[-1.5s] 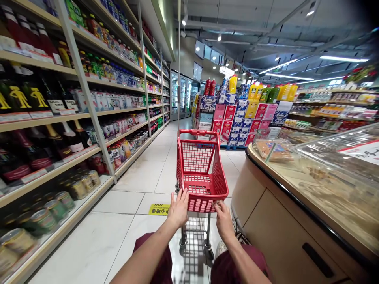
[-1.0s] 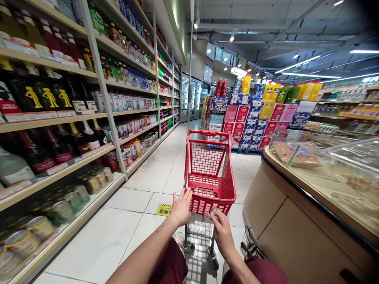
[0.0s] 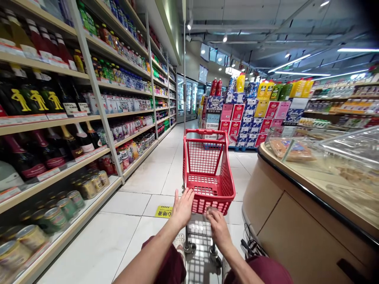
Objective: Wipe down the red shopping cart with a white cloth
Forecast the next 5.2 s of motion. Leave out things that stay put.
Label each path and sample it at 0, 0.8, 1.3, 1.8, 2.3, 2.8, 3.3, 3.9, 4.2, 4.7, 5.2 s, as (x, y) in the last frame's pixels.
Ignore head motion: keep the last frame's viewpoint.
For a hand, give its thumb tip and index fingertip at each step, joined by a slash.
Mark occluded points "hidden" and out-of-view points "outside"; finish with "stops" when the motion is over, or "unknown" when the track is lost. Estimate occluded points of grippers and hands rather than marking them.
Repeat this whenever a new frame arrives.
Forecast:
white cloth: (210, 212) (221, 192) (221, 196) (205, 194) (198, 193) (204, 194) (203, 195) (217, 194) (210, 197) (240, 195) (228, 198)
left hand: (186, 206)/(195, 192) (184, 209)/(193, 193) (180, 212)/(189, 195) (182, 211)/(191, 194) (186, 212)/(195, 196) (188, 215)/(197, 197) (190, 217)/(200, 197) (188, 218)/(200, 198) (187, 219)/(200, 198) (191, 220)/(202, 200) (194, 220)/(203, 199)
right hand: (212, 215)/(204, 209) (226, 208)/(222, 196) (221, 205)/(215, 193) (212, 202)/(205, 192) (204, 202)/(198, 192) (208, 206)/(201, 194) (215, 206)/(207, 193) (229, 206)/(219, 192) (220, 209)/(213, 196) (235, 208)/(233, 193) (231, 210)/(226, 195)

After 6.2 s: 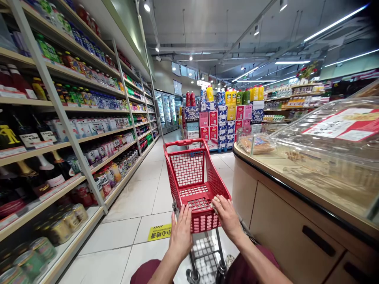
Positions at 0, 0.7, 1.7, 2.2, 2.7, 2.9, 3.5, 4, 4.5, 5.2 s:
red shopping cart: (195, 185) (195, 186) (196, 185) (195, 185) (195, 184) (195, 185) (192, 186) (184, 187) (176, 194) (173, 202)
white cloth: (216, 204) (223, 203) (227, 197) (216, 205) (218, 202) (219, 202) (224, 198) (204, 216) (222, 210) (196, 201)
left hand: (184, 233)/(191, 209) (186, 235)/(191, 210) (185, 234)/(193, 209) (184, 232)/(192, 209) (186, 227)/(194, 207) (186, 227)/(192, 207) (187, 222)/(191, 212) (186, 223)/(192, 204) (179, 216)/(181, 196) (185, 222)/(187, 201)
right hand: (219, 211)/(213, 201) (222, 212)/(212, 202) (226, 207)/(219, 197) (218, 215)/(208, 204) (216, 215)/(207, 204) (217, 214)/(208, 202) (221, 211)/(212, 200) (209, 227)/(197, 217) (226, 210)/(220, 200) (207, 208)/(198, 200)

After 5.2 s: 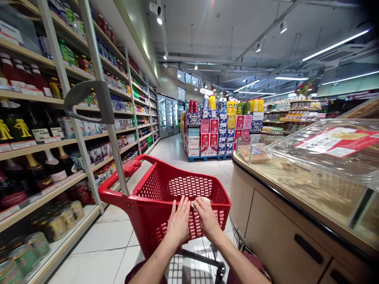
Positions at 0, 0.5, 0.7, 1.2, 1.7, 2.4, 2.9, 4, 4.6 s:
red shopping cart: (175, 202) (173, 204) (176, 204) (177, 206) (179, 207) (180, 208) (182, 208) (180, 204) (181, 203)
white cloth: (197, 203) (223, 200) (209, 200) (211, 201) (192, 200) (143, 193) (140, 206) (190, 206) (218, 223)
left hand: (186, 221)/(188, 202) (171, 220)/(174, 200) (170, 220)/(173, 200) (164, 218)/(166, 198) (141, 223)/(149, 200) (118, 228)/(126, 204) (114, 241)/(121, 212) (169, 227)/(179, 206) (193, 227)/(201, 207)
right hand: (207, 210)/(198, 201) (220, 206)/(213, 198) (213, 210)/(205, 200) (214, 210)/(206, 200) (187, 208)/(180, 197) (136, 210)/(127, 200) (140, 230)/(130, 226) (196, 221)/(189, 211) (221, 227)/(213, 217)

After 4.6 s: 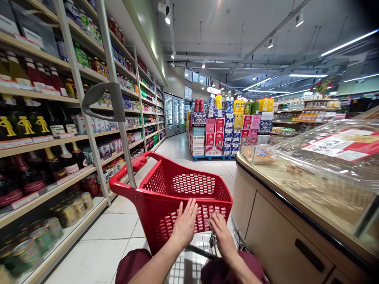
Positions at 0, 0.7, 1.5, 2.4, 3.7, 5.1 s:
red shopping cart: (178, 199) (178, 196) (181, 186) (175, 203) (175, 205) (177, 210)
white cloth: (213, 220) (225, 222) (203, 191) (222, 201) (211, 200) (195, 200)
left hand: (189, 222)/(197, 204) (191, 223)/(199, 205) (181, 207)/(183, 187) (172, 219)/(176, 200) (172, 223)/(176, 199) (143, 220)/(150, 196)
right hand: (216, 224)/(208, 214) (232, 229)/(225, 215) (208, 197)/(204, 193) (221, 205)/(213, 200) (220, 209)/(211, 200) (194, 209)/(186, 198)

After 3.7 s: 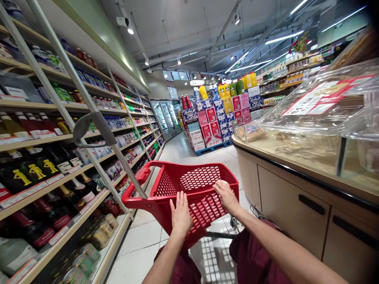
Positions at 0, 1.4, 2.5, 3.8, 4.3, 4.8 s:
white cloth: (217, 186) (202, 190) (168, 198) (221, 185) (231, 182) (230, 181)
left hand: (187, 215)/(185, 195) (161, 219)/(162, 199) (161, 216)/(161, 198) (191, 213)/(192, 195) (197, 213)/(197, 196) (196, 213)/(198, 195)
right hand: (226, 191)/(216, 186) (203, 198)/(194, 191) (176, 204)/(168, 198) (229, 191)/(221, 184) (235, 190)/(227, 181) (233, 193)/(225, 183)

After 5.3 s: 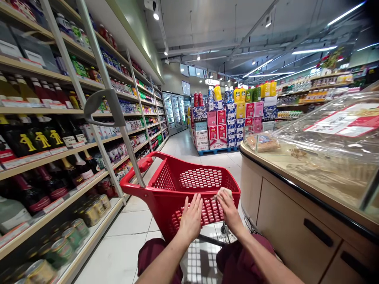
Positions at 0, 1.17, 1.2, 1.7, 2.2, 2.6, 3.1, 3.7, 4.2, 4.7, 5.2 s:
white cloth: (224, 194) hidden hidden (148, 208) (144, 186) (148, 191) (167, 192) (223, 190) (229, 219) (222, 199) (211, 200)
left hand: (197, 219)/(202, 200) (179, 228)/(186, 204) (180, 231)/(186, 205) unknown

